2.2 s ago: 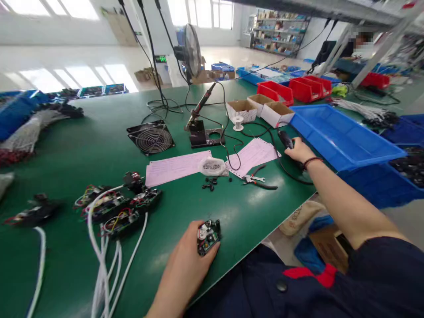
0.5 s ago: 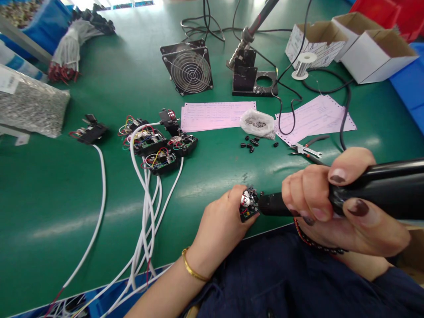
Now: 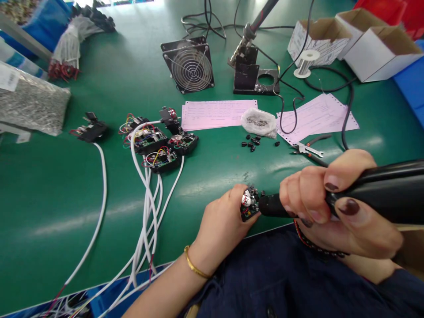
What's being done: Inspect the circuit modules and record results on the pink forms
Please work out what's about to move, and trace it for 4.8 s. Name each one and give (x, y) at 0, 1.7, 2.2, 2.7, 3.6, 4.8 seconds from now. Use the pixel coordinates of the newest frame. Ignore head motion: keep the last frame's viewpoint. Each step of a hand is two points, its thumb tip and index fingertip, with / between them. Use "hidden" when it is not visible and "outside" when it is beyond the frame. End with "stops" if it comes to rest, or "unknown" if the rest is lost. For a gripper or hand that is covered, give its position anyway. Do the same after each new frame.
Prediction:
black electric screwdriver: (354, 194) hidden hidden hidden outside outside
black circuit module with white cable: (250, 203) (213, 150) stops
black circuit module with white cable: (92, 131) hidden (132, 197) (167, 234) (238, 210) (235, 202)

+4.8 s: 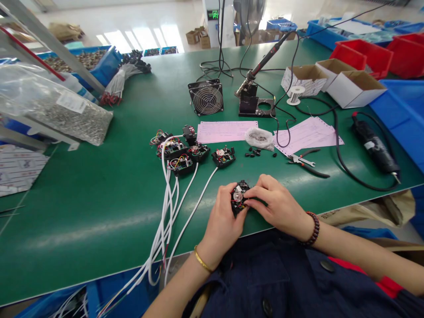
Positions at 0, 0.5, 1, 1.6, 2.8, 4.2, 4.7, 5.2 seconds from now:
black electric screwdriver: (374, 148) (374, 148) (374, 148) (374, 148) (374, 148) hidden (412, 136) (356, 180)
black circuit module with white cable: (240, 197) (246, 201) (238, 194) (238, 196) (239, 198) (246, 199) (246, 200) (248, 203)
left hand: (243, 205)/(239, 187) (243, 210)/(243, 191) (246, 206)/(235, 187) (245, 206)/(235, 187) (247, 205)/(239, 186) (247, 208)/(242, 195) (251, 210)/(245, 194) (251, 213)/(247, 194)
right hand: (248, 200)/(247, 198) (246, 210)/(246, 193) (258, 138)/(258, 139) (261, 138)/(260, 139) (248, 203)/(253, 204) unknown

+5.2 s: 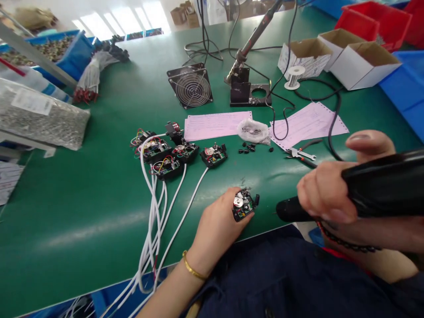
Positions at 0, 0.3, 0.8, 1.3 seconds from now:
black electric screwdriver: (371, 188) (341, 193) (330, 190) (328, 191)

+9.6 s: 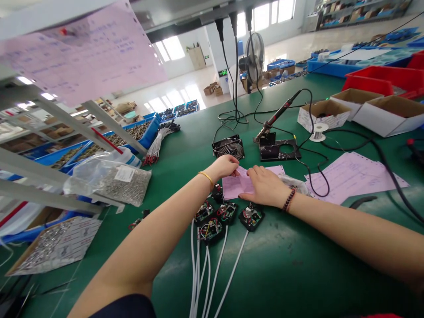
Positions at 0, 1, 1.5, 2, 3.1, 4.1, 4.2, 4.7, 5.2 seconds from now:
black circuit module with white cable: (251, 216) (251, 216) (251, 216) (251, 216) (251, 216) (252, 213) (253, 212) (238, 248) (249, 262)
single pink form: hidden (245, 182) (244, 183) hidden (196, 187) (312, 288) (314, 290) (323, 303) (323, 303)
stack of pink forms: (248, 181) (283, 158) (269, 165) (285, 157) (254, 178) (257, 182) stops
left hand: (239, 166)/(240, 166) (227, 173)/(227, 175) (253, 156)/(254, 163) unknown
right hand: (240, 196)/(247, 179) (288, 163)/(286, 160) (267, 176)/(266, 169) (284, 166)/(282, 170) (244, 185)/(241, 176) (339, 258)/(323, 243) (340, 258)/(322, 244) (341, 250)/(322, 243) (338, 248)/(322, 239)

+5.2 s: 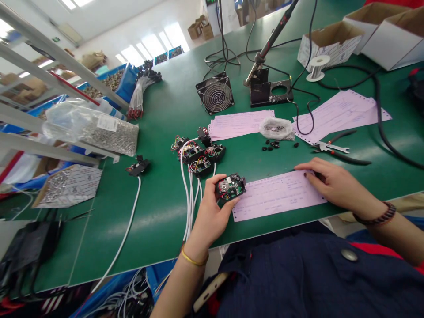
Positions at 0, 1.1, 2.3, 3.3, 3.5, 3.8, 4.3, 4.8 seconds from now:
black circuit module with white cable: (230, 187) (235, 194) (264, 199) (232, 192) (234, 192) (235, 192) (234, 193) (227, 195)
black circuit module with white cable: (138, 168) (138, 168) (137, 169) (237, 223) (239, 222) (239, 222) (240, 223) (233, 224)
left hand: (235, 198)/(225, 178) (242, 207)/(229, 184) (146, 163)/(138, 167) (241, 239)/(239, 210) (243, 237)/(241, 209) (244, 235)/(241, 209) (243, 234)/(241, 208) (237, 232)/(235, 209)
right hand: (306, 174)/(294, 171) (283, 202)/(276, 172) (272, 210)/(263, 191) (242, 201)/(229, 185) (245, 201)/(232, 183) (249, 198)/(236, 183) (277, 202)/(267, 194) (278, 195)/(268, 192)

